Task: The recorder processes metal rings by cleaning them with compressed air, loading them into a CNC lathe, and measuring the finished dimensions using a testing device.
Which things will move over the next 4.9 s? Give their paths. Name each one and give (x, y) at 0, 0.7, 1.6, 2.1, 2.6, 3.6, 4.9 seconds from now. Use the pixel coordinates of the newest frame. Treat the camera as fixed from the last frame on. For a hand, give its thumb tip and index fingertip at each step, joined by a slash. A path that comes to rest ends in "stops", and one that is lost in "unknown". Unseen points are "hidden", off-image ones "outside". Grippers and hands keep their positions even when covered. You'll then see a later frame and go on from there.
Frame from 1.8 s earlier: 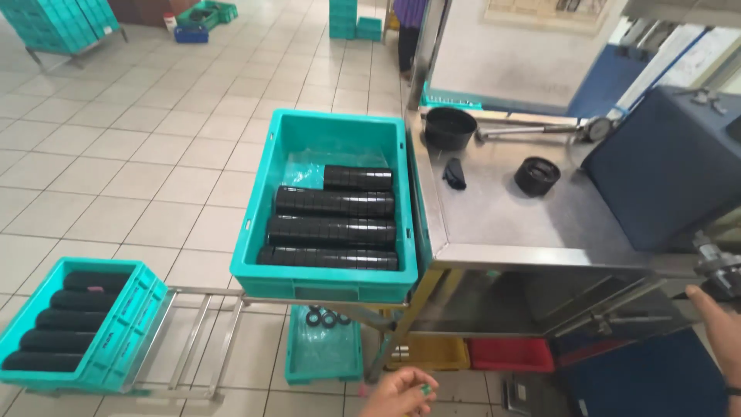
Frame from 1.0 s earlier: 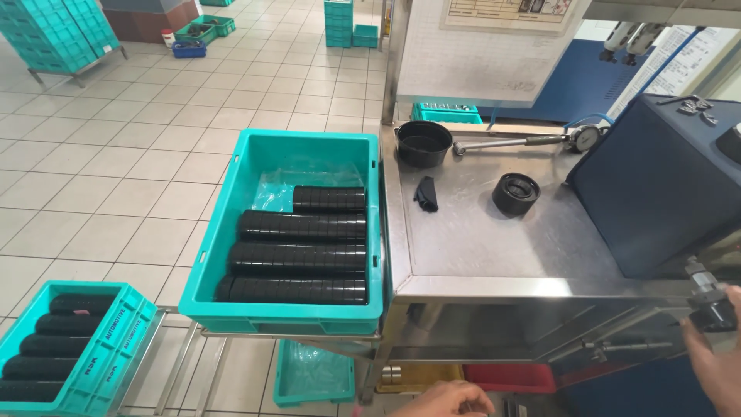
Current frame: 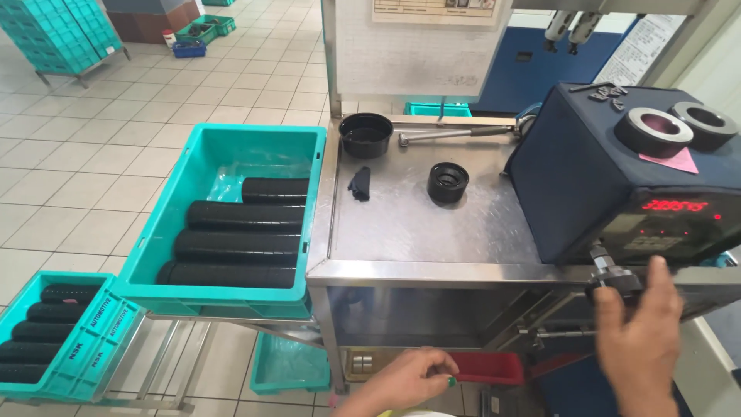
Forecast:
black metal ring: (616, 287) (589, 291) (596, 325) (628, 343) (619, 329) (580, 298) (506, 219)
left hand: (449, 384)/(452, 375) (479, 364)/(487, 360) (588, 345)/(582, 304) (613, 368)/(595, 319) (605, 358)/(590, 314) (424, 250)/(424, 230) (430, 251)/(432, 244)
right hand: (591, 294)/(647, 262) (570, 294)/(611, 261) (577, 343)/(611, 306) (602, 345)/(662, 315) (601, 352)/(555, 353) (546, 315)/(604, 285) (526, 238)/(548, 220)

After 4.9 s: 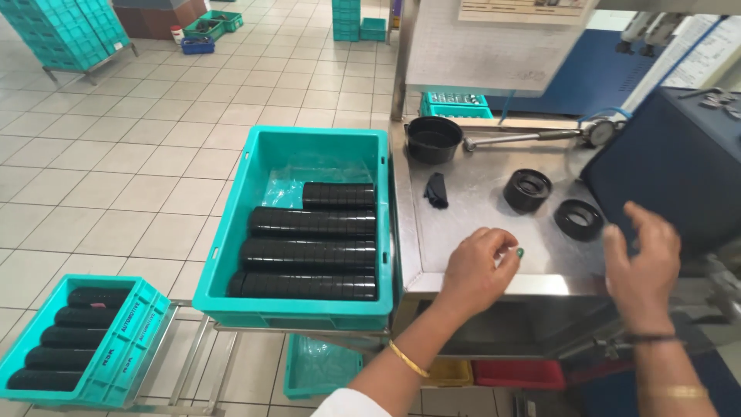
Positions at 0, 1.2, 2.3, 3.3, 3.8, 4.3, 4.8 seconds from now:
left hand: (515, 254)/(513, 246) outside outside outside outside outside outside

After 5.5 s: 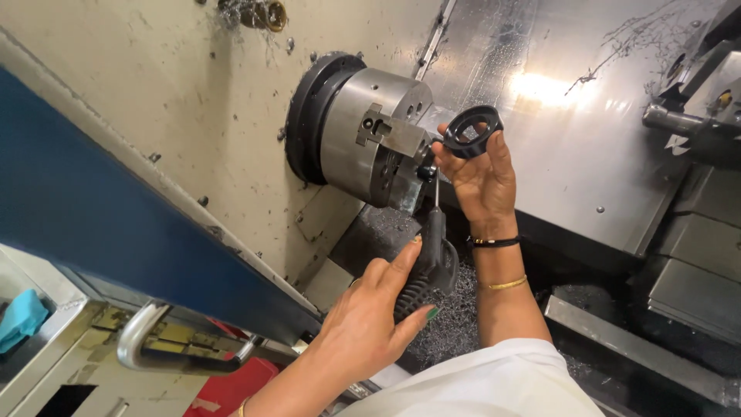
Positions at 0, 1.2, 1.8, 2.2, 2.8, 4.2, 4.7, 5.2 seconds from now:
black metal ring: (472, 131) (479, 143) (471, 144) (453, 163) (448, 170) (574, 276) (596, 299) hidden
black metal ring: (427, 164) (427, 164) (442, 177) hidden hidden (562, 322) (577, 347) outside
black compressed air gun: (428, 261) (378, 257) (377, 239) (395, 266) (420, 266) hidden hidden outside
blue sliding lathe door with window: (93, 226) (93, 226) (93, 226) (93, 226) (93, 226) hidden hidden (596, 194)
left hand: (425, 317)/(410, 240) (397, 284)/(374, 227) (385, 267)/(374, 233) (401, 305)/(388, 244) (416, 318)/(407, 245) unknown
right hand: (502, 135)/(473, 124) (506, 151)/(478, 124) (496, 150)/(468, 130) (440, 177)/(458, 144) (431, 194)/(463, 155) (559, 287)/(571, 275) (590, 308)/(597, 298) (638, 336)/(630, 319)

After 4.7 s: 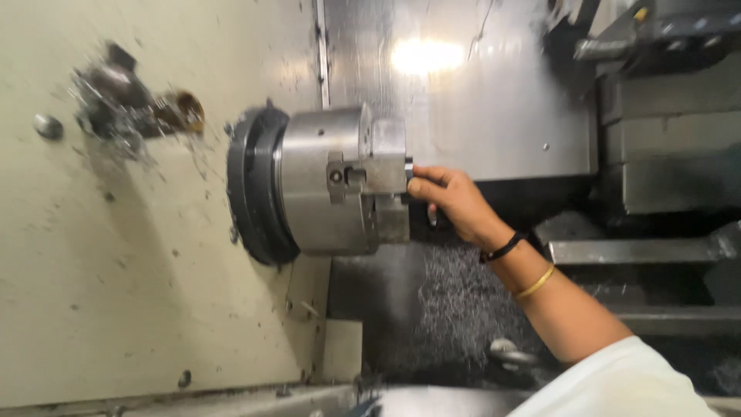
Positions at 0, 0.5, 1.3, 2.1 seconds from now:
black metal ring: (432, 214) (535, 235) outside hidden
black compressed air gun: hidden (476, 389) (642, 335) (514, 341)
blue sliding lathe door with window: hidden (313, 186) (497, 208) (410, 176)
right hand: (412, 184)/(409, 170) (443, 166)/(432, 160) outside outside/(521, 339)

